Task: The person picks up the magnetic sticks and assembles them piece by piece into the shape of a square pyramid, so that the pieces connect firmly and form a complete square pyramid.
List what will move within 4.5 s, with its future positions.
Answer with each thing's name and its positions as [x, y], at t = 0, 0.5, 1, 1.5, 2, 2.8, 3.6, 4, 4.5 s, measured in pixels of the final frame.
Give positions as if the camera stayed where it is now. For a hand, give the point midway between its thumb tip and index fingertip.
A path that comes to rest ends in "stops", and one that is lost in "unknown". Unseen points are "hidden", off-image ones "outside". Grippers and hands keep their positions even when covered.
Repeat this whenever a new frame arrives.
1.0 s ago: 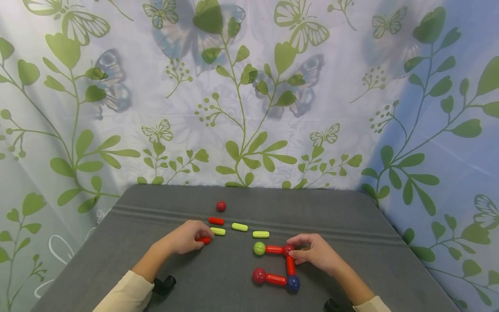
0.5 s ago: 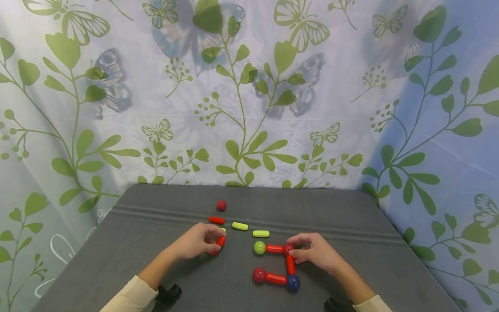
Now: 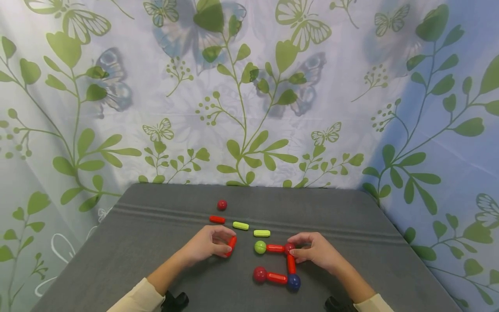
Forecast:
red magnetic stick: [232, 245] [247, 250] [256, 256] [259, 259] [261, 259] stops
left hand: [236, 244] [252, 249] [261, 255] [265, 257] [265, 259] [233, 233] [224, 231] [224, 232] [227, 235]

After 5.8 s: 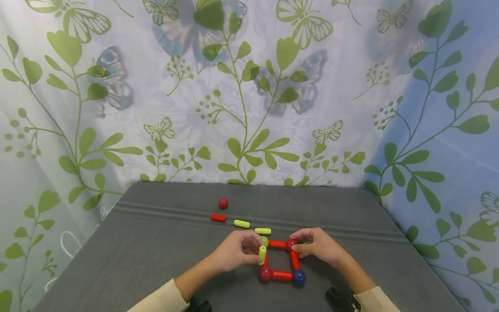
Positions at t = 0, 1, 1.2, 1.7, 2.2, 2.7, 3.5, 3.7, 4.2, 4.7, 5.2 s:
lime green magnetic stick: [262, 255] [268, 264] [267, 264] [268, 264] [267, 269] [269, 271] [284, 267] stops
left hand: [267, 256] [271, 265] [268, 258] [267, 242] [261, 249] [261, 250] [266, 232] [268, 232] [266, 234] stops
right hand: [294, 244] [295, 245] [295, 245] [297, 249] [301, 275] [300, 269] [305, 257] stops

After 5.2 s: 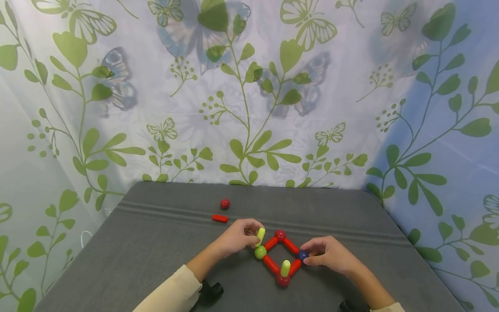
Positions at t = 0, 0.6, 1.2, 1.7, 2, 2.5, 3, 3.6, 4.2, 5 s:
magnetic base frame of red sticks and balls: [282, 257] [278, 253] [278, 253] [277, 250] [276, 249] [274, 245] stops
red magnetic stick: [271, 265] [268, 263] [268, 262] [268, 261] [269, 259] [278, 259] [284, 256] stops
lime green magnetic stick: [285, 269] [283, 264] [282, 264] [285, 262] [286, 259] [295, 250] [295, 239] stops
lime green magnetic stick: [260, 236] [256, 233] [258, 238] [258, 241] [258, 241] [263, 251] [274, 257] stops
left hand: [265, 236] [261, 232] [263, 238] [264, 246] [260, 254] [264, 263] [271, 271] [254, 237] [251, 225] [251, 228]
right hand: [306, 258] [303, 253] [302, 252] [301, 248] [298, 260] [295, 262] [296, 250] stops

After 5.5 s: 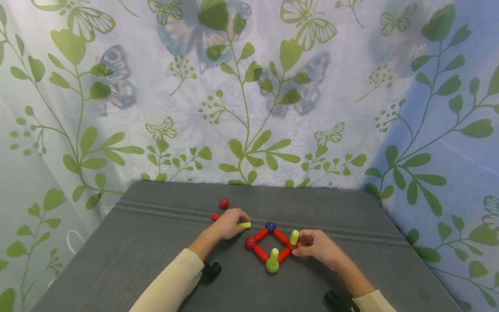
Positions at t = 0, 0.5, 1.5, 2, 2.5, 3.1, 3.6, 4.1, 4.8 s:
red magnetic stick: [284, 255] [284, 255] [284, 255] [284, 255] [283, 254] [282, 241] [276, 234] stops
lime green magnetic stick: [294, 237] [294, 237] [294, 237] [294, 237] [293, 235] [281, 221] [270, 217] stops
lime green magnetic stick: [274, 256] [274, 256] [274, 256] [274, 256] [274, 255] [289, 248] [289, 237] stops
lime green magnetic stick: [244, 225] [244, 224] [254, 231] [253, 233] [251, 233] [259, 250] [268, 254] stops
left hand: [250, 228] [250, 228] [258, 232] [258, 235] [255, 246] [261, 263] [264, 266] [251, 244] [231, 217]
right hand: [295, 248] [295, 248] [296, 248] [295, 247] [297, 257] [287, 257] [289, 248] stops

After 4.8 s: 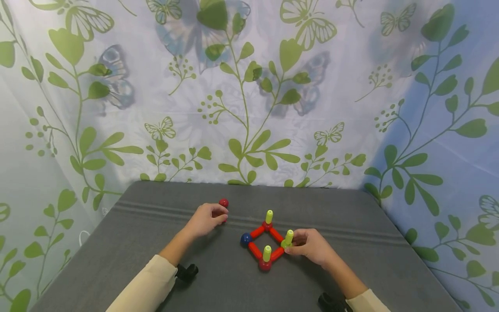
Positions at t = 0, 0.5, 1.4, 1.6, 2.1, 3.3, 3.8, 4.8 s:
red magnetic stick: [276, 234] [276, 234] [276, 234] [276, 234] [276, 234] [276, 234] [275, 233] [260, 229]
lime green magnetic stick: [269, 217] [269, 217] [269, 217] [269, 217] [269, 217] [269, 217] [267, 215] [248, 217]
lime green magnetic stick: [289, 237] [289, 237] [289, 237] [289, 237] [289, 237] [289, 237] [288, 234] [275, 221]
lime green magnetic stick: [267, 253] [267, 253] [267, 253] [267, 253] [267, 253] [267, 253] [268, 252] [276, 248]
red magnetic stick: [219, 218] [219, 218] [221, 220] [221, 220] [223, 222] [248, 229] [247, 230] [245, 243]
left hand: [230, 217] [226, 217] [226, 222] [226, 223] [229, 225] [253, 229] [252, 238] [249, 255]
right hand: [289, 248] [289, 248] [289, 247] [289, 246] [289, 246] [289, 246] [289, 245] [278, 259]

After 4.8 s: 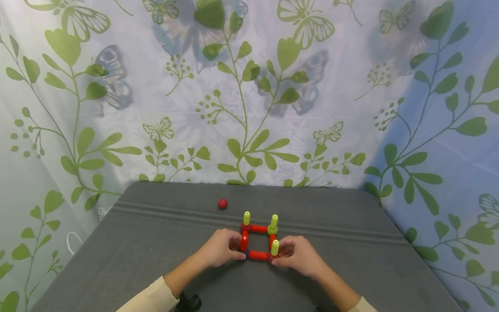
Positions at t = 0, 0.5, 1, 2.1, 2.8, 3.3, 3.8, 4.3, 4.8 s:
lime green magnetic stick: [274, 221] [274, 221] [273, 222] [273, 222] [273, 221] [268, 226] stops
left hand: [248, 256] [248, 256] [249, 249] [253, 242] [250, 221] [256, 226] [256, 228] [254, 227] [231, 206]
right hand: [277, 260] [277, 259] [277, 251] [270, 242] [278, 223] [270, 229] [270, 229] [271, 229] [279, 242]

